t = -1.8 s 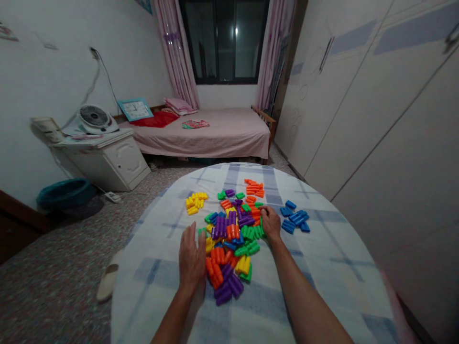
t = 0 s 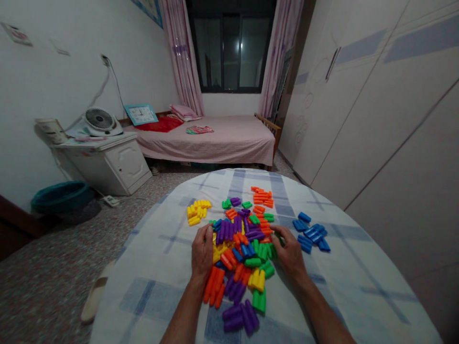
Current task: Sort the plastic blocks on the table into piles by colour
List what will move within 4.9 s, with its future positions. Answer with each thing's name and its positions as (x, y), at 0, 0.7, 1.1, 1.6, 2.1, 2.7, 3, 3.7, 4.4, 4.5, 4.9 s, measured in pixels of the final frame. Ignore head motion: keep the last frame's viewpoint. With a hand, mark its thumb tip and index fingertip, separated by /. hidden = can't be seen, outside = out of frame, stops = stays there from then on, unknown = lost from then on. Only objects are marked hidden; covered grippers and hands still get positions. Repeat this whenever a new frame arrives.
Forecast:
purple plastic block: (255, 234) (253, 236) (254, 239) (260, 234) (267, 279) (279, 313) (282, 316) stops
bunch of purple blocks: (249, 225) (249, 225) (249, 225) (249, 225) (249, 225) (249, 225) (249, 225) (251, 228) (246, 222) (248, 222) (275, 235)
right hand: (273, 235)/(268, 229) (257, 246)/(253, 233) (257, 244)/(255, 239) (265, 231)/(262, 227) (262, 259)/(271, 271) (277, 286)/(276, 291) (261, 236)/(256, 231) (260, 235)/(255, 232) (247, 227)/(246, 220) (249, 227)/(247, 220) (277, 241)/(274, 233)

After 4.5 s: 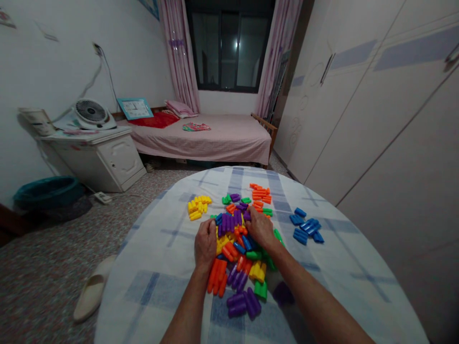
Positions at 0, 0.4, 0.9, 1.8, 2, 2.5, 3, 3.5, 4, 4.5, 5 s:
bunch of purple blocks: (248, 217) (275, 228) (296, 278) (282, 284) stops
orange plastic block: (258, 204) (258, 204) (258, 204) (258, 204) (258, 204) (258, 204) (259, 205) (267, 203) stops
right hand: (250, 221)/(248, 215) (278, 233)/(275, 226) (300, 295)/(287, 266) (287, 242)/(283, 233) (273, 239)/(269, 231) (266, 212)/(262, 206) (263, 208)/(260, 203) (267, 205)/(268, 201) (246, 211)/(248, 207) (270, 200)/(269, 196) (243, 206)/(242, 201)

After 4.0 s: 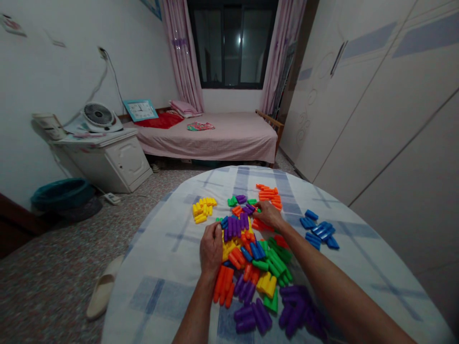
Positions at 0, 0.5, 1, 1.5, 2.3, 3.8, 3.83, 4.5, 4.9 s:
small purple blocks: (242, 199) (242, 199) (242, 199) (242, 199) (250, 209) (286, 238) (290, 245) (303, 288) (310, 287)
small green block: (252, 202) (252, 202) (251, 203) hidden hidden (258, 218) stops
right hand: (252, 213)/(255, 209) (278, 201)/(276, 197) (250, 208)/(248, 203) (252, 211)/(249, 205) (256, 209)/(248, 200) (293, 236)/(279, 230) (297, 241)/(284, 236) (298, 290)/(294, 282) (315, 238)/(308, 247)

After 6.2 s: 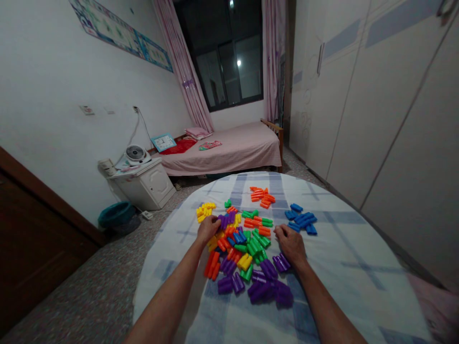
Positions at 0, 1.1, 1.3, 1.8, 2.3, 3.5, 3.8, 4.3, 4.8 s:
purple ridged block: (230, 219) (249, 211) (268, 225) (274, 230) (274, 232) (285, 266) stops
purple ridged block: (223, 222) (238, 210) (256, 218) (253, 220) (278, 263) (270, 269) stops
small purple block: hidden (213, 232) (213, 232) (213, 232) (213, 232) (213, 232) (213, 233) (212, 235) (227, 267)
left hand: (220, 221)/(221, 222) (239, 215)/(237, 213) (256, 225)/(255, 221) (257, 228)/(254, 225) (277, 269)/(278, 258) (264, 270)/(268, 264) (225, 237)/(229, 233) (212, 228)/(216, 226) (230, 269)/(231, 261)

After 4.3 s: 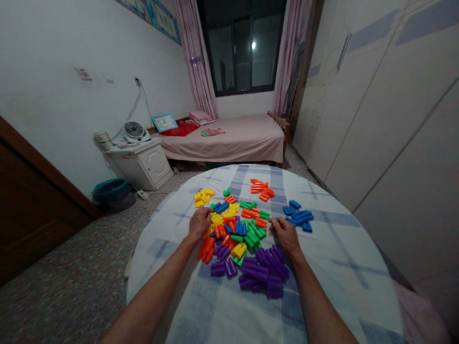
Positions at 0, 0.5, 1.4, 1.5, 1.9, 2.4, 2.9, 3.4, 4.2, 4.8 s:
small purple block: (208, 221) (220, 252) (225, 240) (226, 238) (254, 225) (252, 244) (256, 257) stops
orange plastic block: (229, 243) (228, 243) (231, 231) (233, 228) (261, 221) (268, 216) (267, 218) (266, 218) (266, 220) (275, 219)
wide orange block: (207, 249) (207, 249) (207, 249) (207, 249) (207, 249) (207, 249) (207, 249) (208, 248) (217, 234) (221, 234)
left hand: (209, 214)/(213, 212) (223, 254)/(225, 247) (230, 244)/(226, 232) (232, 241)/(228, 228) (257, 231)/(255, 221) (254, 251)/(256, 237) (262, 271)/(259, 247) (207, 261)/(215, 248) (219, 241)/(223, 231) (213, 215)/(211, 209)

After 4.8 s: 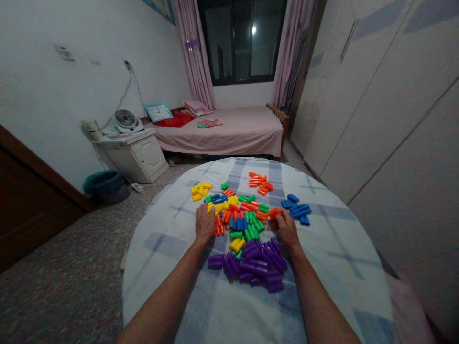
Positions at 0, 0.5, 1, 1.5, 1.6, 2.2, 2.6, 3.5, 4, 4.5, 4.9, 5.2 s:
orange plastic block: (274, 213) (263, 216) (269, 218) (259, 213) (262, 213) (268, 182) (269, 185) (269, 185) (269, 185) (269, 185) hidden hidden
long orange block: (250, 206) (250, 206) (250, 206) (250, 206) (250, 206) (250, 206) (250, 206) (260, 180) (255, 181) stops
orange ridged block: (229, 193) (229, 193) (229, 193) (229, 193) (229, 193) (229, 193) (229, 193) (229, 193) (229, 191) (237, 185) (260, 181) (262, 183)
left hand: (211, 208)/(209, 203) (214, 202)/(216, 199) (215, 202)/(218, 200) stops
right hand: (275, 214)/(272, 214) (265, 219)/(263, 215) (267, 222)/(266, 217) (258, 216)/(256, 212) (260, 216)/(258, 213) (265, 185)/(265, 179) (259, 207)/(258, 202) (261, 182)/(263, 185) (236, 189)/(235, 185) (238, 188)/(237, 183) (261, 177)/(264, 173) (261, 192)/(264, 189)

